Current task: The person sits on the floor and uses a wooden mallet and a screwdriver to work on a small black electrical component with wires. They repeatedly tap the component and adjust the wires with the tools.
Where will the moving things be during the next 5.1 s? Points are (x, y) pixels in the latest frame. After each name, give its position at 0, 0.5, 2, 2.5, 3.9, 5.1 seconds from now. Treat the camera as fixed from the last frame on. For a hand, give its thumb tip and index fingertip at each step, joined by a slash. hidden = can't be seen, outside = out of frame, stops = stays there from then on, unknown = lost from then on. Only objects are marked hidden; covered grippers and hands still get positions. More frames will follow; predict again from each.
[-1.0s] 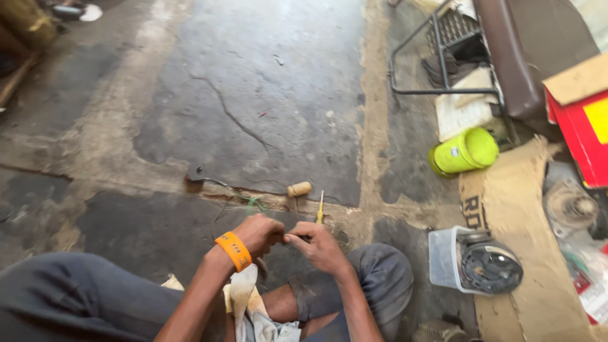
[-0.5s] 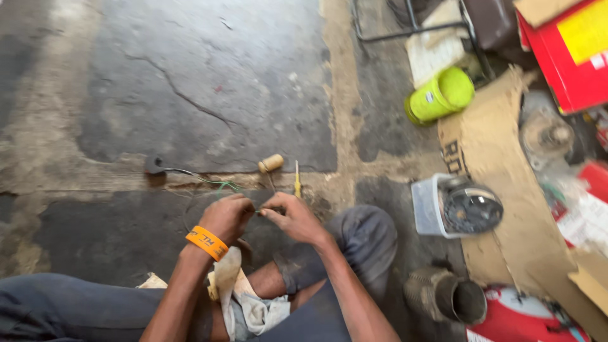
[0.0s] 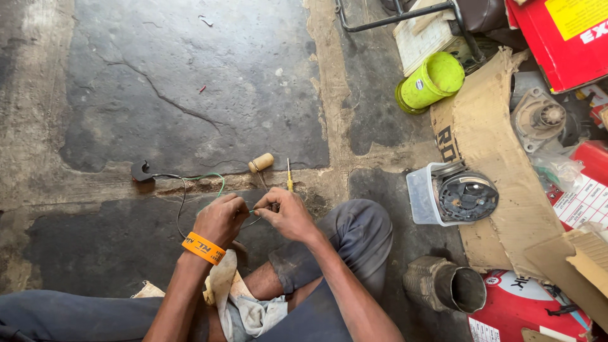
black electrical component with green and black wires: (195, 180) (199, 186) (189, 196) (189, 197) (194, 196) (211, 188)
left hand: (246, 213)/(241, 212) (246, 210)/(245, 206) (251, 210)/(249, 205) (250, 208)/(247, 205) (244, 199)/(238, 199) (269, 203)/(267, 203)
right hand: (256, 214)/(258, 209) (255, 209)/(258, 206) (257, 205)/(257, 207) (256, 203)/(255, 205) (294, 177)/(285, 174) (270, 199)/(269, 195)

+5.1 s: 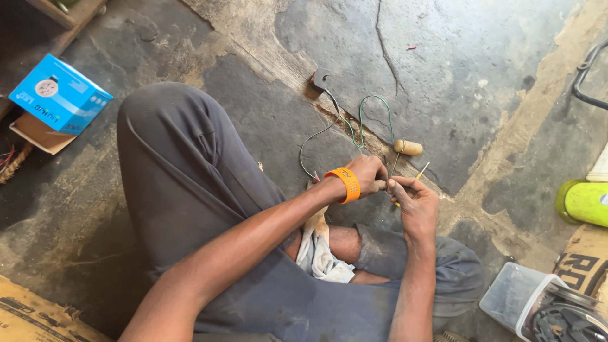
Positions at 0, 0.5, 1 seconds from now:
black electrical component with green and black wires: (351, 135) (352, 135) (371, 134)
left hand: (386, 186)/(381, 183) (383, 184)/(379, 181) (369, 132)/(372, 125)
right hand: (391, 184)/(391, 179) (396, 181)/(395, 182) (405, 177)/(401, 179)

